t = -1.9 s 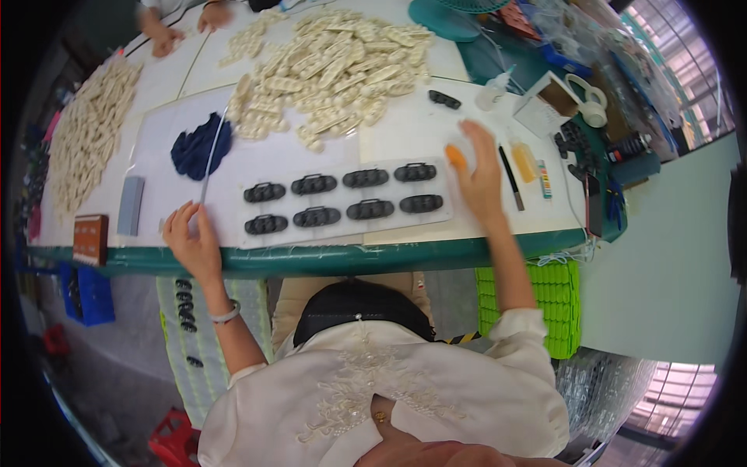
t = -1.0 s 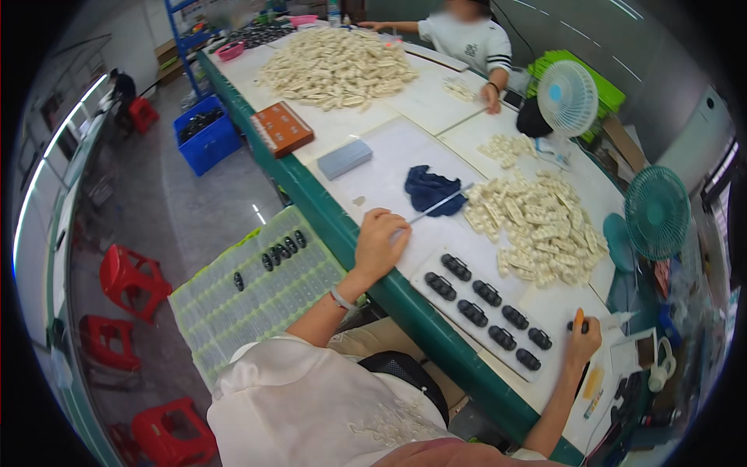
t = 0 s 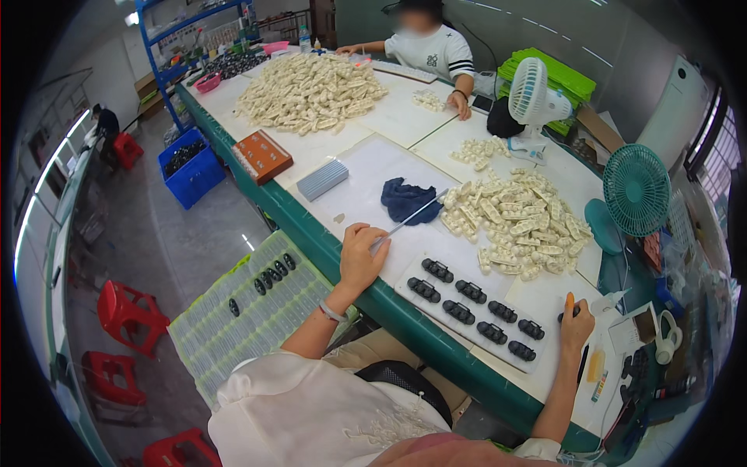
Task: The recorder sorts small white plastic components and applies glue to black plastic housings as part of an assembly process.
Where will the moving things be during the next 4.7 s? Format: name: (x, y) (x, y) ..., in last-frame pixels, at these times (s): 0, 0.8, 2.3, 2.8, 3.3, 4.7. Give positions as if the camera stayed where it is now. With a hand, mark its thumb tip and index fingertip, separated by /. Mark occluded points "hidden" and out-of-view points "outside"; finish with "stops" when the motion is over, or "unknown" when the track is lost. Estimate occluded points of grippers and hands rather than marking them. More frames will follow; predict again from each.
right hand: (575, 297)/(576, 312) (575, 298)/(576, 304) (578, 306)/(576, 311) (577, 308)/(576, 309) (574, 307)/(574, 307) (586, 322)/(587, 327)

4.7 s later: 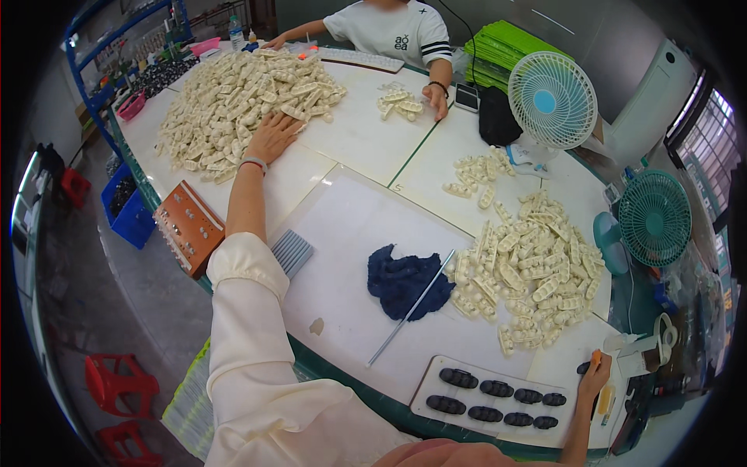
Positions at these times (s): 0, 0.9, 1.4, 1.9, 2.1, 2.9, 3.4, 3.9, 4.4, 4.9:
black plastic housing: (586, 367) (585, 363) (584, 357) (580, 358) (574, 354) (570, 368) (571, 361) (572, 355) stops
loose bunch of white plastic components: (480, 175) (480, 175) (480, 175) (480, 175) (480, 175) (487, 166) (506, 197) (507, 198) (502, 204) (493, 207)
left hand: (295, 137)/(302, 121) (349, 200)/(341, 167) (333, 198)/(322, 170) (349, 208)/(315, 165) (345, 204)/(308, 162) (490, 152)/(491, 142) (511, 185)/(505, 181) (483, 172)/(473, 150) (509, 216)/(496, 201) (494, 214)/(488, 200)
right hand: (597, 354)/(596, 357) (596, 354)/(596, 354) (597, 346)/(595, 345) (587, 347)/(590, 350) (588, 345)/(589, 346) (584, 354)/(586, 357) (584, 352)/(587, 351) (570, 361)/(579, 351) stops

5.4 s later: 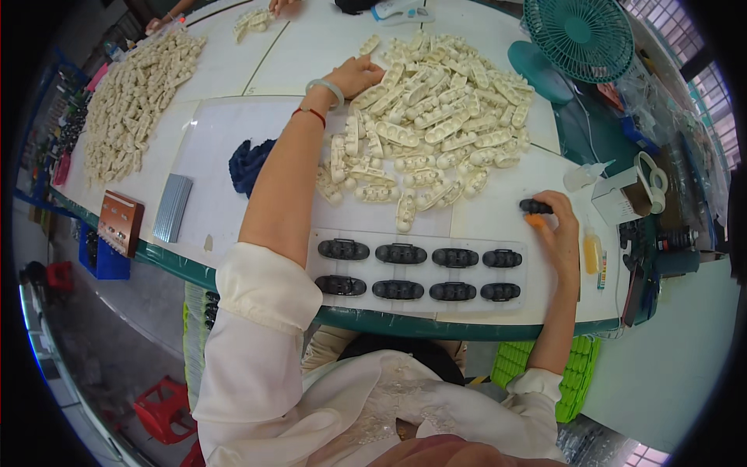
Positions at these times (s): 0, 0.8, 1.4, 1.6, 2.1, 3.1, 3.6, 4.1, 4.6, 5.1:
black plastic housing: (537, 207) (523, 214) (526, 216) (525, 210) (529, 206) (530, 194) (539, 204) (541, 213) (549, 211) (546, 204)
small bunch of white plastic components: (253, 22) (253, 22) (253, 22) (230, 70) (232, 83) (186, 129) (185, 142) stops
left hand: (378, 74)/(371, 75) (379, 66)/(365, 59) (371, 64)/(364, 61) (291, 70)/(237, 55) (248, 98)/(194, 90) (236, 89)/(208, 70) outside (196, 455)/(218, 449) outside outside
right hand: (533, 222)/(539, 201) (523, 227)/(522, 203) (524, 227)/(526, 206) (524, 223)/(526, 203) (522, 217)/(527, 199) (518, 201)/(529, 187) (521, 203)/(534, 197) (536, 199)/(544, 205) (538, 198)/(546, 202) (535, 197)/(543, 199)

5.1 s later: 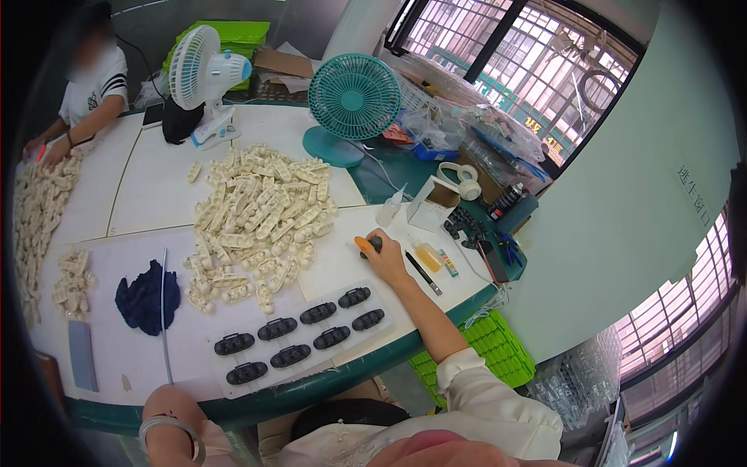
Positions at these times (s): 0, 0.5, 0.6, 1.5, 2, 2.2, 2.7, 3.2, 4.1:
right hand: (360, 245)/(367, 244) (365, 242)/(369, 243) (368, 240)/(369, 243) (374, 236)/(368, 244) (373, 237)/(368, 243) (372, 236)/(368, 243) (365, 242)/(369, 238) (375, 237)/(381, 230) (363, 244)/(369, 236)

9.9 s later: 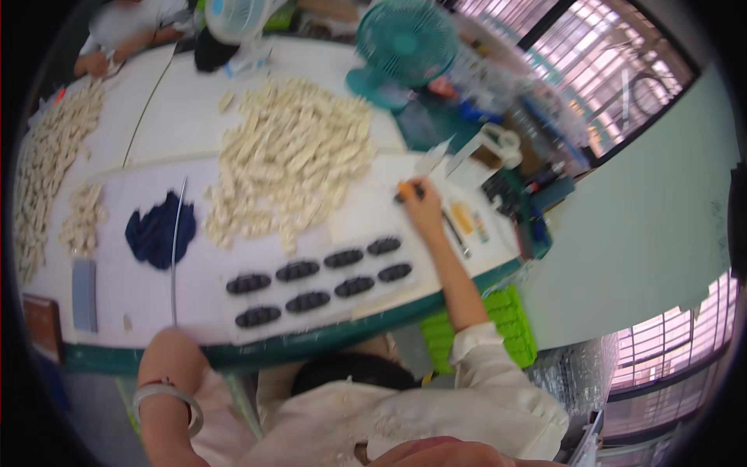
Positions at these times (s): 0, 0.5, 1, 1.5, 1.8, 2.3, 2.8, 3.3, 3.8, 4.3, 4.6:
clear glue bottle with needle tip: (432, 159) (432, 159) (432, 159) (432, 159) (432, 159) (432, 159) (432, 159) (451, 151) (438, 219) (380, 220) (371, 226)
left hand: outside outside outside outside outside (407, 391)/(411, 370) (248, 344)/(236, 332) (207, 325)/(187, 311) (248, 295)/(204, 248) (253, 295)/(224, 248) (254, 296)/(223, 249)
right hand: (409, 188)/(413, 189) (415, 190)/(418, 175) (415, 191)/(413, 178) (410, 193)/(409, 183) (415, 192)/(415, 187) (405, 188)/(409, 186) (436, 169)/(455, 149) (439, 160)/(443, 144) (460, 223)/(420, 210) (406, 213)/(378, 203) (396, 209)/(369, 204)

